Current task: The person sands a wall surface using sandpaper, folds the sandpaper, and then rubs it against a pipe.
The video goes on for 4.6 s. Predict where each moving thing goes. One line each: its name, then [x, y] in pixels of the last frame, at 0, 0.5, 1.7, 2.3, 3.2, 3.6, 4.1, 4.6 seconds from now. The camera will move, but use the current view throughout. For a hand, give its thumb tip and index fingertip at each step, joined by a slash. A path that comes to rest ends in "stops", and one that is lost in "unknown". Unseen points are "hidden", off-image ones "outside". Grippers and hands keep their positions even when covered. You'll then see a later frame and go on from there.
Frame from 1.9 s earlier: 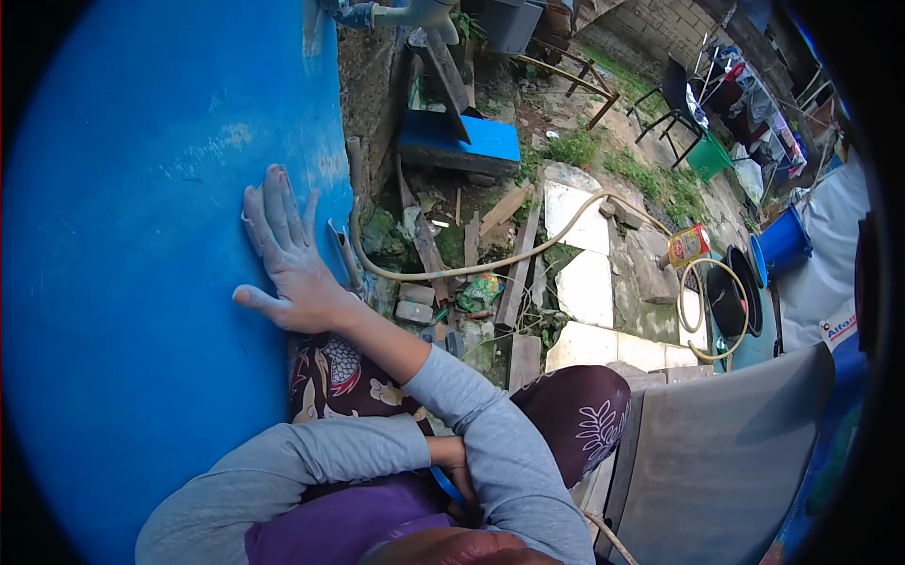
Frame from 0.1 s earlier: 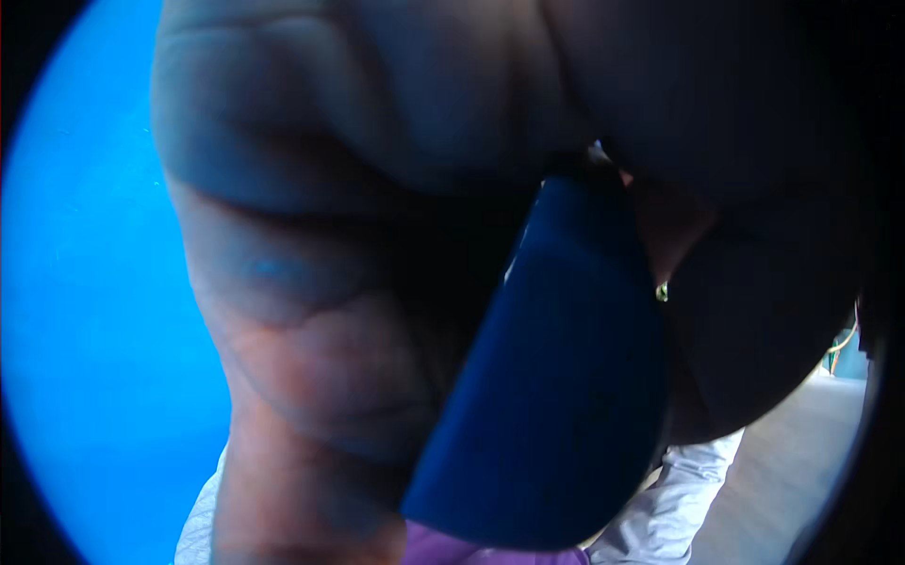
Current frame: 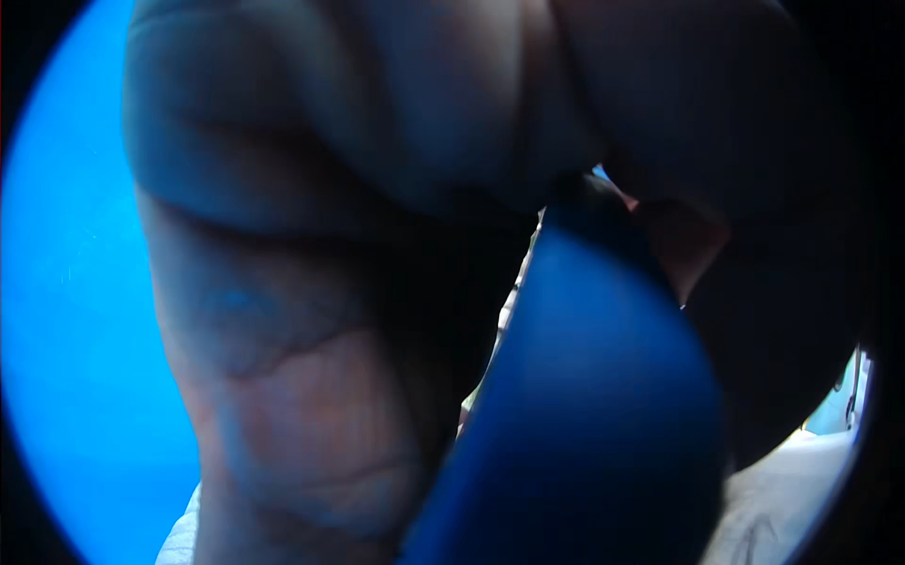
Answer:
folded gray-blue sandpaper: hidden hidden [681, 243] [652, 259] [648, 254] [444, 174] [382, 145] [338, 164]
smartphone in a blue case: [580, 403] [663, 113] [291, 326] [357, 512] [425, 381] [501, 479] [496, 431] [492, 436]
left hand: [519, 312]/[565, 181] outside/[389, 15] [162, 415]/outside outside/[562, 514] [496, 381]/[474, 438] [513, 528]/[525, 520] [497, 520]/[499, 507] [503, 516]/[501, 505]
right hand: [725, 260]/[728, 238] [706, 269]/[711, 242] [670, 243]/[669, 219] [641, 256]/[641, 235] [647, 248]/[639, 236] [435, 184]/[437, 152] [344, 162]/[392, 114] [307, 222]/[354, 137]

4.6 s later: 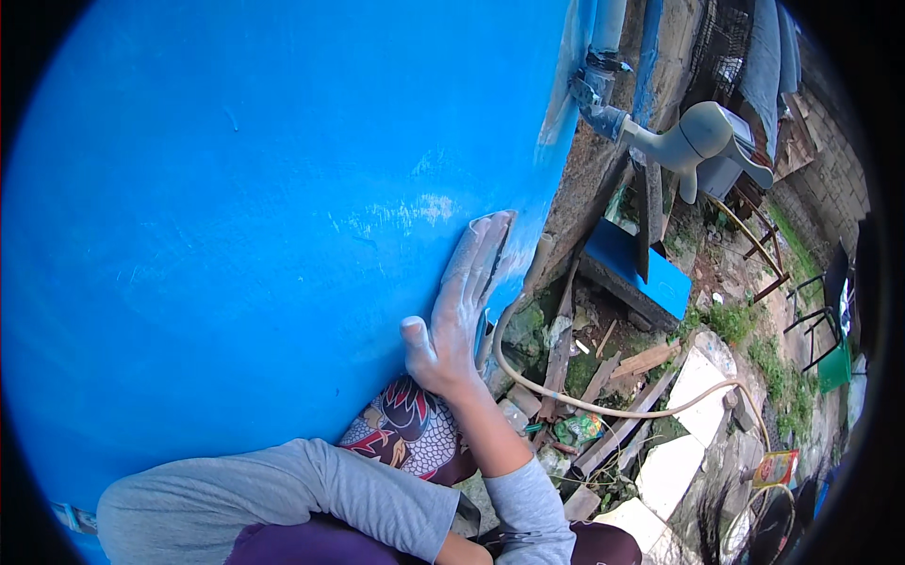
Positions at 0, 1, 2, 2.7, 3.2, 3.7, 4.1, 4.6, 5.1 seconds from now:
folded gray-blue sandpaper: [489, 249] [556, 297] [511, 327] [508, 320] [501, 319] [593, 352] hidden hidden hidden
smartphone in a blue case: [465, 517] [457, 547] [437, 556] outside outside [460, 538] [506, 474] [516, 463] [534, 436]
left hand: outside outside outside outside outside outside [489, 536]/[502, 564] [581, 473]/[590, 518] [622, 417]/[623, 457]
right hand: [437, 292]/[511, 225] [560, 300]/[556, 292] [506, 320]/[513, 317] [507, 327]/[507, 315] [495, 326]/[506, 315] [600, 364]/[593, 338] [519, 481]/[535, 479] [408, 549]/[411, 545] [399, 544]/[397, 547]

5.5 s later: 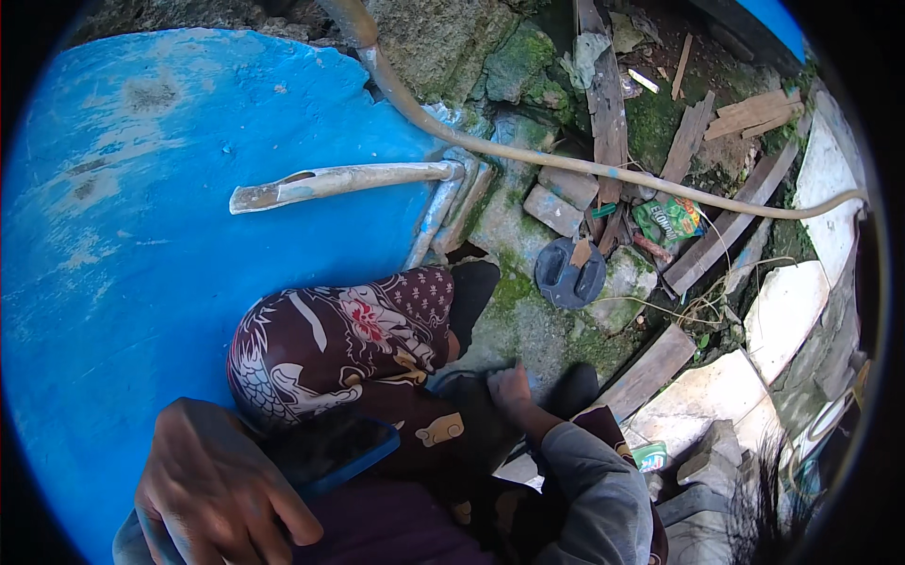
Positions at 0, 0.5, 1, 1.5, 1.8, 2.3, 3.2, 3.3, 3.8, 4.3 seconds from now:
folded gray-blue sandpaper: hidden hidden hidden [599, 252] [520, 486] [549, 535] outside outside outside hidden
smartphone in a blue case: [325, 455] [294, 487] [267, 503] [196, 535] [304, 498] [425, 505] outside outside [557, 517] [544, 509]
left hand: outside outside outside [204, 554]/outside outside/[430, 494] [531, 525]/[514, 517] outside outside unknown
right hand: [494, 384]/[493, 376] [513, 368]/[515, 354] [511, 339]/[524, 332] [587, 247]/[601, 231] [523, 501]/[577, 462] [544, 548]/[603, 521] [555, 563]/outside [563, 553]/[644, 556] [528, 539]/[570, 514] [511, 533]/[550, 506]

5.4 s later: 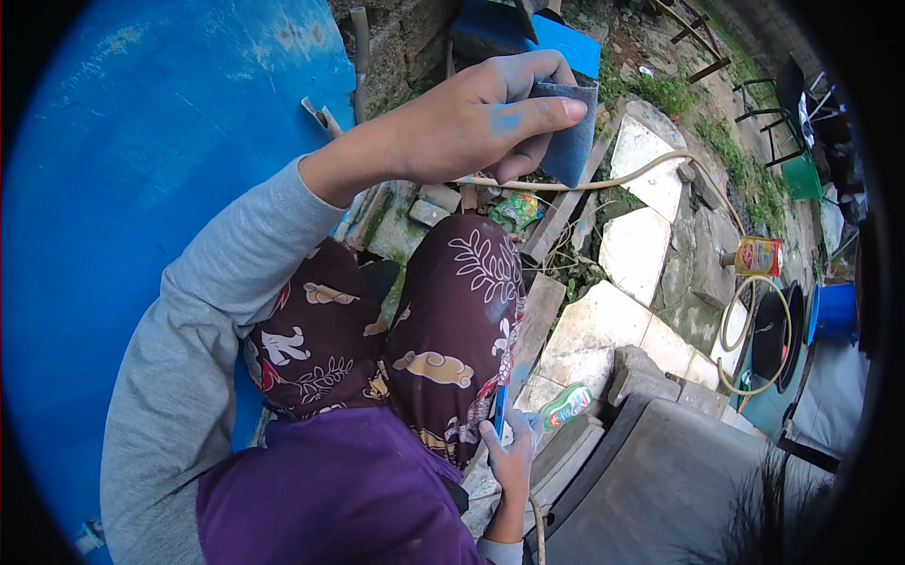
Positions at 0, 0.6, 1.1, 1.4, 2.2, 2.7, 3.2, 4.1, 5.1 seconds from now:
folded gray-blue sandpaper: [568, 133] outside outside outside outside outside outside [444, 1] [418, 39]
left hand: [583, 112]/[573, 129] outside outside outside outside outside outside outside/[451, 0] [451, 38]/[401, 44]
right hand: [479, 422]/[500, 401] [524, 425]/[518, 418] [539, 437]/[535, 423] [540, 437]/[534, 418] [529, 386]/[530, 368] [524, 391]/[530, 371] [547, 415]/[540, 400] [553, 411]/[540, 401] [444, 463]/[448, 469]

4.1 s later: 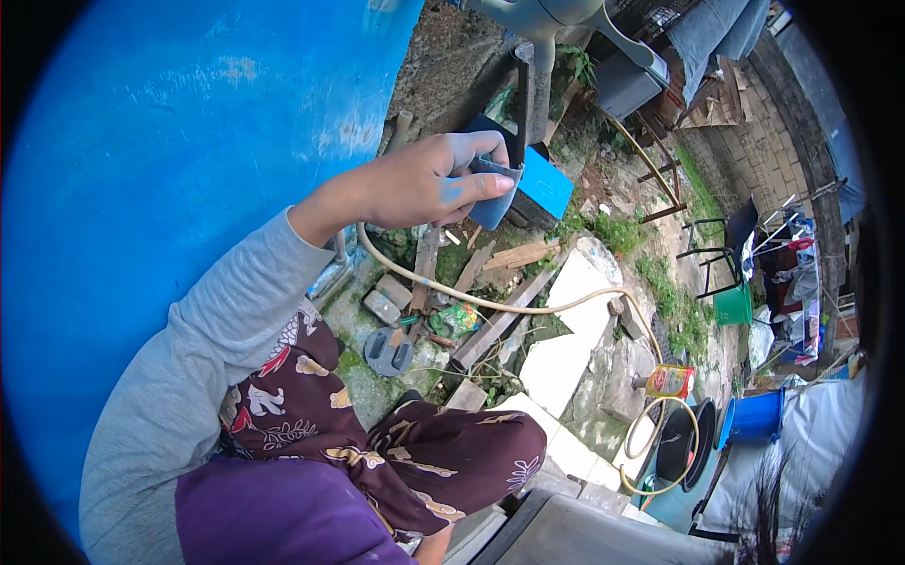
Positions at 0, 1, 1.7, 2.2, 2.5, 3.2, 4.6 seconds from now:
folded gray-blue sandpaper: [493, 194] [453, 196] [455, 196] [454, 154] [411, 110] [348, 60] hidden
left hand: [513, 184]/[496, 188] [477, 205]/[439, 195] [465, 200]/[463, 184] [438, 115]/[447, 132] [378, 102]/[385, 106] [340, 82]/[354, 77] [342, 543]/[348, 534]
right hand: [459, 496]/[448, 486] [434, 513]/[436, 516] [424, 427]/[408, 422] [419, 319]/[406, 311] [437, 310]/[426, 301] [427, 313]/[415, 307] [408, 318]/[393, 318]

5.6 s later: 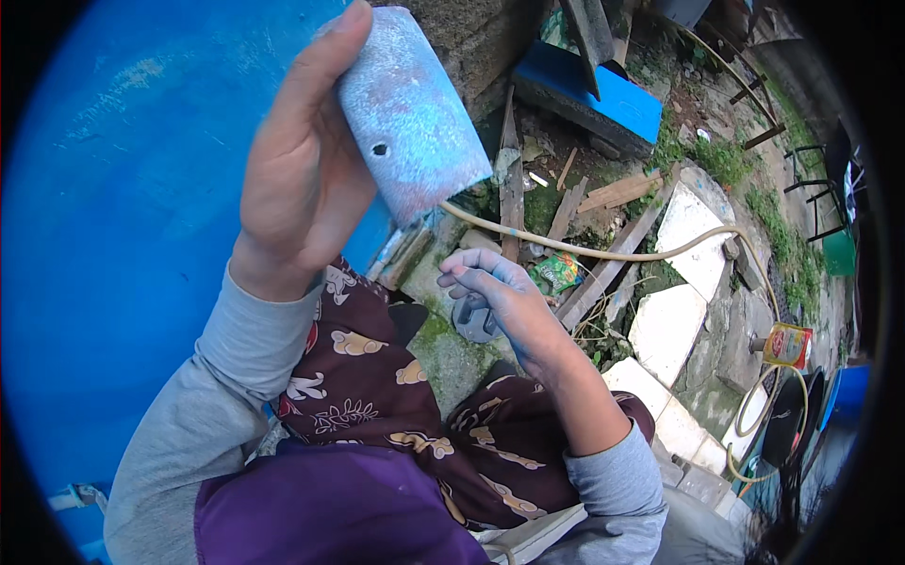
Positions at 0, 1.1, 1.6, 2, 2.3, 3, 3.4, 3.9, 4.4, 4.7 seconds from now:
folded gray-blue sandpaper: [406, 116] [384, 42] [352, 38] [381, 48] [385, 54] [376, 44] [371, 36] [391, 61] [398, 50] [410, 50]
left hand: [314, 46]/[383, 54] [352, 42]/[386, 41] [327, 48]/[362, 35] [347, 56]/[376, 45] [352, 62]/[375, 50] [345, 58]/[370, 44] [351, 46]/[377, 37] [366, 58]/[391, 50] [370, 56]/[394, 50] [375, 51]/[401, 46]
right hand: [458, 270]/[445, 269] [456, 345]/[454, 324] [474, 351]/[479, 326] [476, 350]/[480, 323] stops

